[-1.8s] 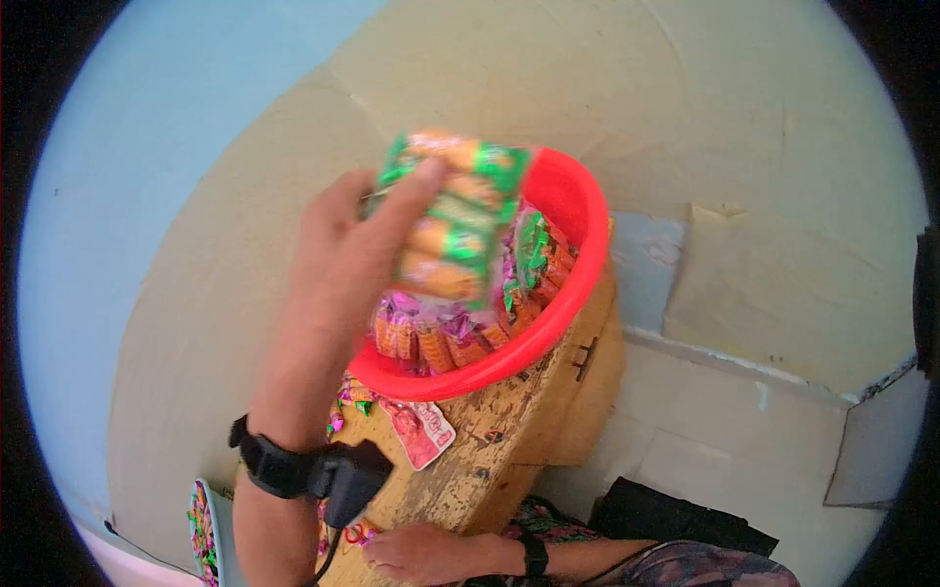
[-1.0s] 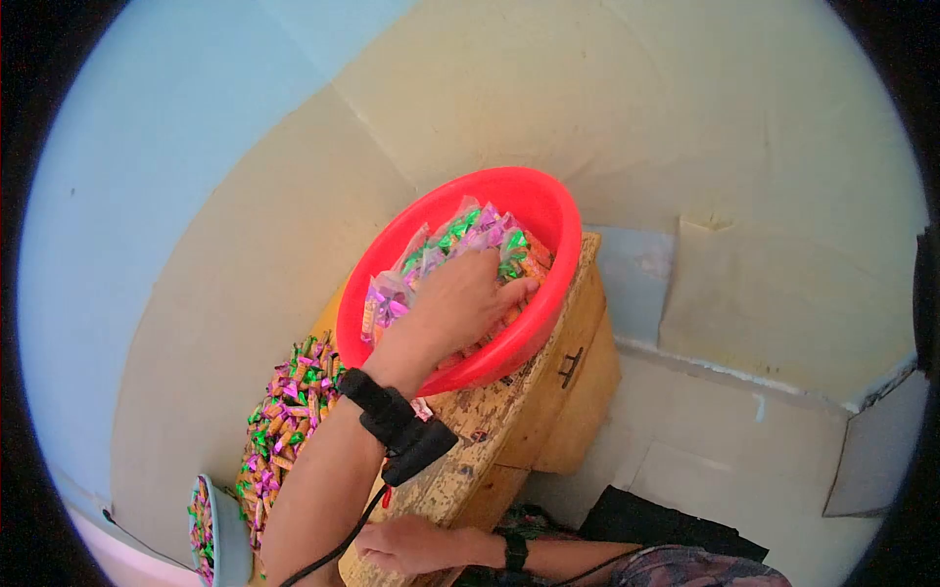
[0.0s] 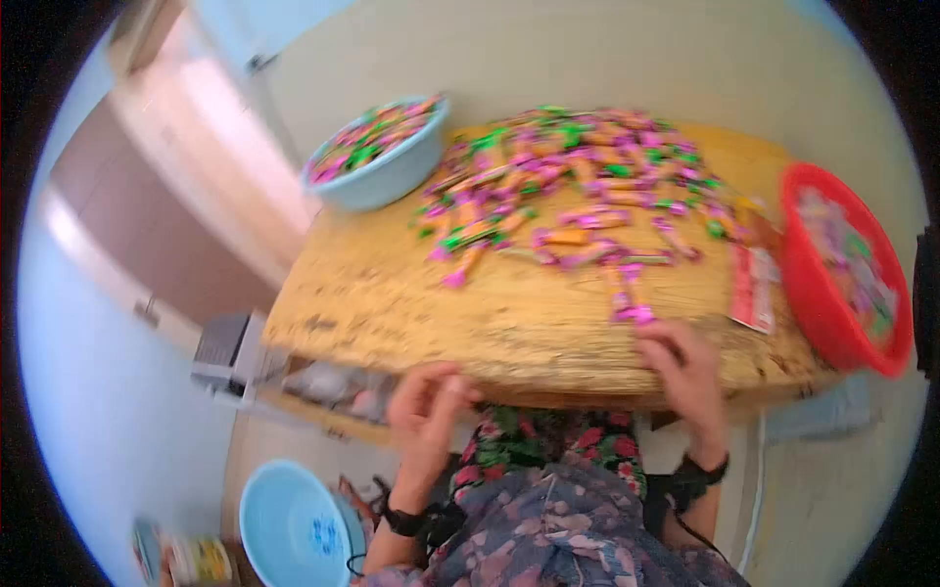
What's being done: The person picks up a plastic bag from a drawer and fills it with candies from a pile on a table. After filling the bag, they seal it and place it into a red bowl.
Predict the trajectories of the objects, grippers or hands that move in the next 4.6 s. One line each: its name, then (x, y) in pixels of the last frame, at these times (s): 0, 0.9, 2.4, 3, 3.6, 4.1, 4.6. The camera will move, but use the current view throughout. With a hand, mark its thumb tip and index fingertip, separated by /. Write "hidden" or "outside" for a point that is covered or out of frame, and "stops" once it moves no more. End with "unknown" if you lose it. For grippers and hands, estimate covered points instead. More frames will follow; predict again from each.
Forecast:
clear zip bag with white label: hidden hidden (557, 341) (524, 328) (515, 320) stops
left hand: (452, 379)/(453, 365) (326, 373)/(320, 367) (515, 331)/(506, 303) (471, 333)/(458, 300) (546, 344)/(544, 341) (537, 344)/(532, 331) (537, 344)/(526, 327)
right hand: (645, 344)/(642, 333) (657, 336)/(651, 326) (604, 334)/(596, 322) (562, 335)/(577, 341) (556, 352)/(558, 334) (562, 337)/(570, 329) (612, 310)/(636, 289)

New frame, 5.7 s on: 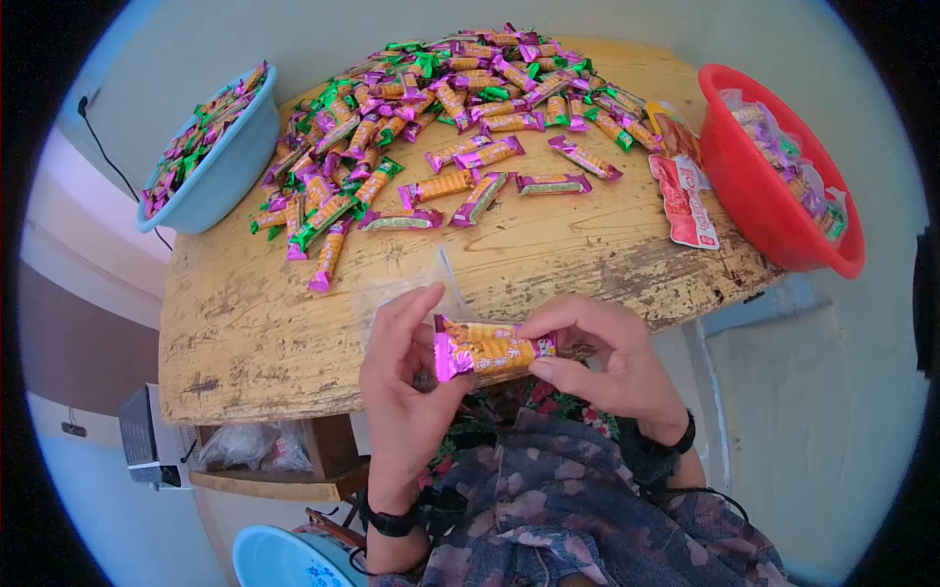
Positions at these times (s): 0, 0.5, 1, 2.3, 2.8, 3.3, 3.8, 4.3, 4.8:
clear zip bag with white label: (411, 305) (402, 308) (387, 330) (401, 333) (405, 325) (398, 329) (394, 322) (394, 333) (403, 324)
pair of purple-wrapped candies: (492, 348) (494, 320) (478, 325) (405, 335) (439, 324) (435, 325) (438, 321) (447, 323) hidden
pair of purple-wrapped candies: (482, 198) (482, 198) (482, 198) (482, 198) (482, 198) (487, 221) (525, 241) (536, 272) (502, 326)
left hand: (458, 366)/(439, 285) (448, 368)/(433, 294) (456, 380)/(464, 309) (463, 366)/(451, 298) (453, 362)/(449, 301) (453, 365)/(445, 300) (473, 357)/(417, 284) (454, 348)/(434, 337) (449, 336)/(441, 331)
right hand: (536, 371)/(524, 330) (537, 347)/(521, 321) (521, 345)/(496, 323) (472, 343)/(465, 322) (578, 194)/(564, 177) (506, 232)/(473, 193) (539, 272)/(539, 224) (553, 307)/(551, 260) (545, 354)/(518, 315)

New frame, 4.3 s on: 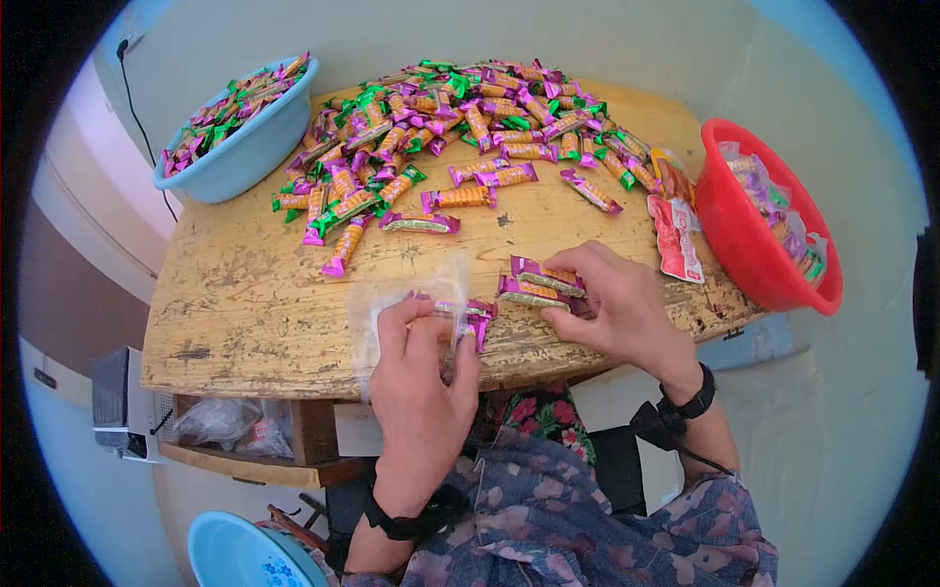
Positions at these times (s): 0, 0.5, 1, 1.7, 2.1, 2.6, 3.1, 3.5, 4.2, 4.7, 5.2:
clear zip bag with white label: (407, 320) (424, 308) (417, 317) (414, 309) (423, 303) (430, 307) (413, 307) (425, 308) (458, 320) (444, 318) (421, 325)
pair of purple-wrapped candies: (540, 285) (508, 326) (438, 321) hidden hidden hidden hidden hidden hidden hidden hidden
left hand: (461, 342)/(446, 327) (463, 325)/(458, 318) (454, 357)/(436, 325) (398, 347)/(350, 290) (438, 341)/(407, 279) (452, 353)/(410, 282) (391, 311)/(343, 258) (425, 326)/(395, 267) (439, 282)/(438, 240) (387, 310)/(359, 255) (340, 310)/(331, 297)
right hand: (554, 315)/(557, 272) (545, 354)/(527, 312) (490, 365)/(479, 329) (485, 309)/(471, 263) (475, 308)/(464, 259) (472, 315)/(484, 259) (466, 283)/(476, 220) (453, 304)/(478, 222) (478, 360)/(502, 345) (508, 309)/(512, 294) (507, 316)/(494, 296)

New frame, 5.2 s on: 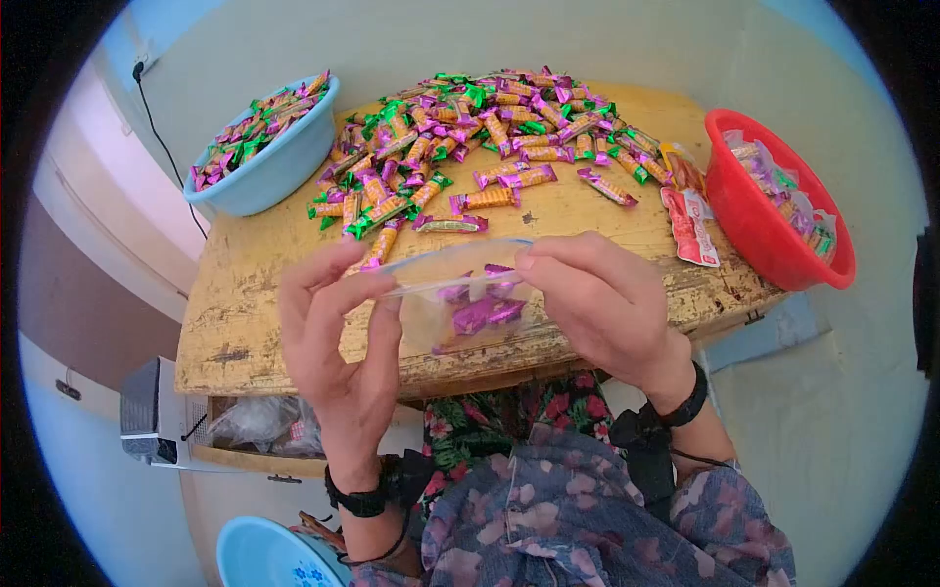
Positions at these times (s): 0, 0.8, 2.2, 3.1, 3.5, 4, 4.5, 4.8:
clear zip bag with white label: (463, 301) (502, 286) (527, 280) (520, 289) (515, 288) (525, 296) (526, 295) (514, 282)
purple-wrapped candy: (451, 225) (451, 225) (451, 225) (451, 225) (451, 225) (476, 209) (624, 271) (608, 301)
left hand: (387, 293)/(381, 280) (440, 266)/(429, 225) (514, 297)/(499, 239) (518, 298)/(499, 242) (521, 300)/(497, 250) (516, 306)/(505, 256) (536, 318)/(514, 263) (557, 316)/(547, 301)
right hand: (538, 291)/(526, 271) (571, 317)/(579, 271) (587, 302)/(583, 283) (522, 237)/(524, 228) (484, 218)/(491, 205) (502, 217)/(506, 204) (651, 294)/(652, 287) (637, 315)/(643, 307)

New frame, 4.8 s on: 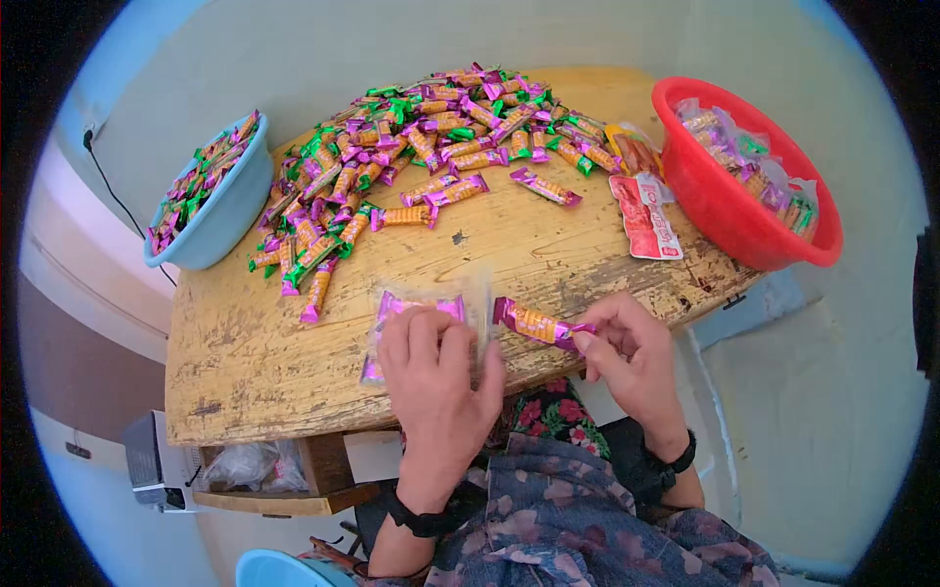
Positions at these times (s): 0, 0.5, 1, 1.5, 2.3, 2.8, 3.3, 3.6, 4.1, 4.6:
clear zip bag with white label: (433, 320) (438, 321) (437, 318) (438, 325) (448, 326) (429, 325) (457, 323) (464, 319) (453, 324) (427, 329)
purple-wrapped candy: (540, 326) (513, 327) hidden hidden hidden hidden hidden hidden hidden hidden
purple-wrapped candy: (546, 186) (546, 186) (546, 186) (546, 186) (546, 186) (546, 186) (546, 186) (546, 186) (546, 186) (531, 218)
left hand: (486, 348)/(468, 337) (453, 338)/(446, 330) (487, 349)/(488, 338) (473, 371)/(463, 347) (440, 336)/(398, 276) (410, 339)/(374, 284) (458, 348)/(432, 289) (458, 343)/(427, 287) (429, 344)/(395, 289) (378, 351)/(362, 308)
right hand: (578, 336)/(583, 326) (556, 347)/(557, 341) (503, 332)/(502, 318) (473, 288)/(487, 258) (502, 286)/(486, 230) (445, 307)/(466, 239) (422, 459)/(411, 421) (457, 430)/(440, 401) (575, 220)/(575, 200) (554, 228)/(558, 215)

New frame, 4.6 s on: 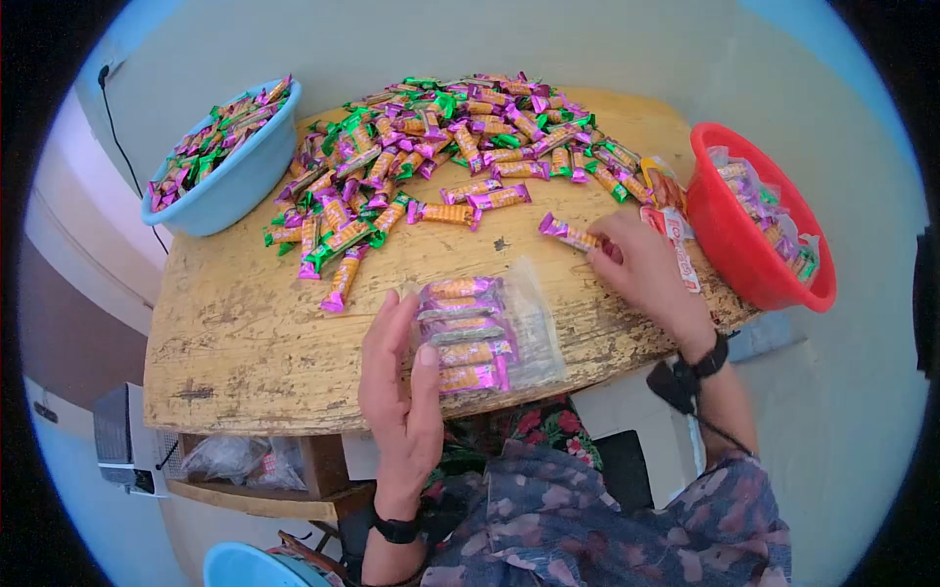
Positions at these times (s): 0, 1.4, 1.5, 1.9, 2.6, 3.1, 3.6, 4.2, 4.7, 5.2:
clear zip bag with white label: (482, 335) (493, 315) (496, 315) (481, 322) (458, 314) (468, 324) (473, 319) (483, 318) (489, 317) (492, 318)
purple-wrapped candy: (573, 236) (558, 325) (554, 330) hidden hidden hidden hidden hidden hidden hidden
purple-wrapped candy: (499, 197) (499, 197) (499, 197) (499, 197) (499, 197) (499, 197) (499, 197) (516, 210) (559, 290) (524, 299)
left hand: (425, 352)/(412, 304) (520, 348)/(519, 343) (532, 351)/(536, 346) (543, 352)/(547, 344) (501, 344)/(500, 331) (446, 329)/(411, 261) (448, 331)/(452, 298) (447, 332)/(451, 294) (448, 333)/(451, 293) (447, 332)/(439, 282)
right hand: (597, 250)/(601, 237) (584, 346)/(583, 320) (574, 345)/(573, 321) (528, 316)/(540, 293) (488, 300)/(500, 269) (487, 293)/(500, 272) (513, 276)/(503, 260) (527, 218)/(531, 205) (577, 311)/(573, 285) (547, 312)/(539, 289)

